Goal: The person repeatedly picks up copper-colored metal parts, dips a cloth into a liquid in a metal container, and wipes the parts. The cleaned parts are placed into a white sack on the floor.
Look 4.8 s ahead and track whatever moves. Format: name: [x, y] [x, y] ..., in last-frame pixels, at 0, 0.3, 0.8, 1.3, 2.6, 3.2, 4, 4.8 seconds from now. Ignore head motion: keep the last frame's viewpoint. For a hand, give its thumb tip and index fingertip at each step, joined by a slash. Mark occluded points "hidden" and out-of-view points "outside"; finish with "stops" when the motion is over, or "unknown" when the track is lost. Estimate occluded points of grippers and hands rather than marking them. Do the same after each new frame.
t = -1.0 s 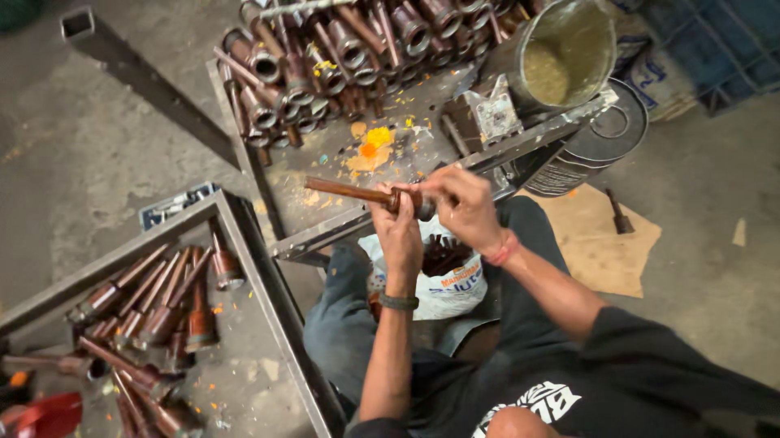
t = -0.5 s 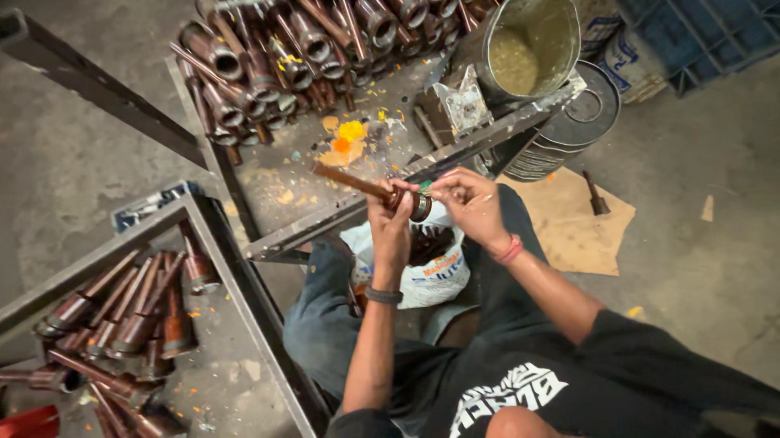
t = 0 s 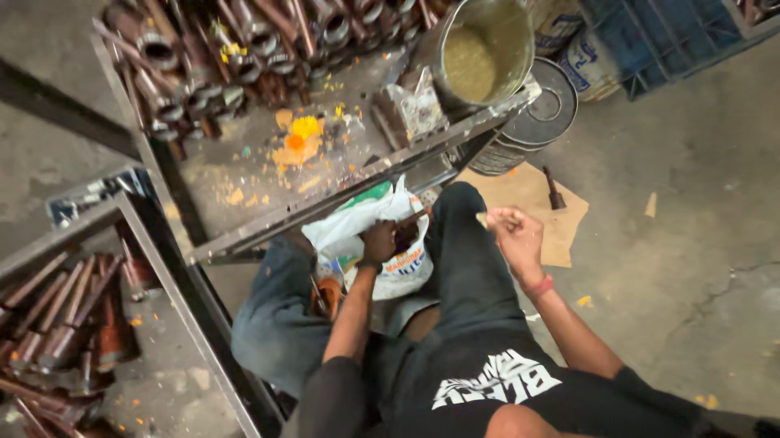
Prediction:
copper-colored metal part with a long stem: [112, 319] [112, 319] [112, 319] [94, 345] [302, 219] [307, 215] [325, 214] [325, 218]
small pale cloth scrap: [483, 220] [493, 223] [451, 230] [427, 232] hidden hidden [383, 236] [382, 233]
left hand: [394, 235]/[395, 226] [389, 237]/[385, 234] [372, 250]/[364, 246] [116, 326]/[104, 325] [299, 192]/[308, 203] [291, 202]/[314, 211] [343, 206]/[349, 207] [337, 198]/[343, 209]
right hand: [490, 218]/[491, 215] [499, 221]/[500, 217] [457, 226]/[455, 220] [434, 229]/[432, 222] [364, 228]/[347, 226] [374, 247]/[362, 242] [385, 240]/[383, 243] [383, 241]/[383, 251]

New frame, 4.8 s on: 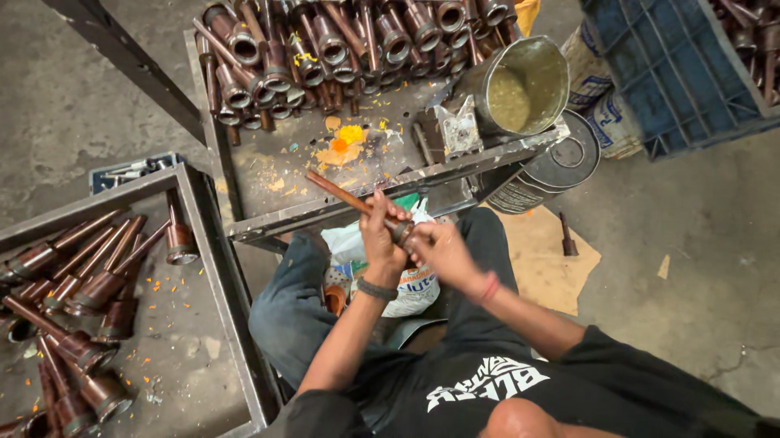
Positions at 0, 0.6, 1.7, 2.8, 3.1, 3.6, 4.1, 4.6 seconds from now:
copper-colored metal part with a long stem: [363, 208] [365, 199] [353, 207] [358, 210] [348, 206] [351, 197] [340, 198] [327, 194]
small pale cloth scrap: [414, 228] [413, 225] [404, 220] [410, 219] [392, 229] [392, 219] [391, 209] [377, 222]
left hand: [378, 190]/[381, 202] [384, 202]/[390, 197] [375, 192]/[379, 199] [384, 194]/[389, 208] [376, 194]/[380, 203] [405, 202]/[382, 205] [376, 191]/[361, 199] [362, 183]/[352, 186]
right hand: [412, 237]/[411, 246] [416, 230]/[418, 234] [415, 227]/[412, 220] [415, 214]/[413, 210] [405, 237]/[401, 231] [407, 219]/[405, 210] [395, 209]/[390, 204] [382, 230]/[379, 224]

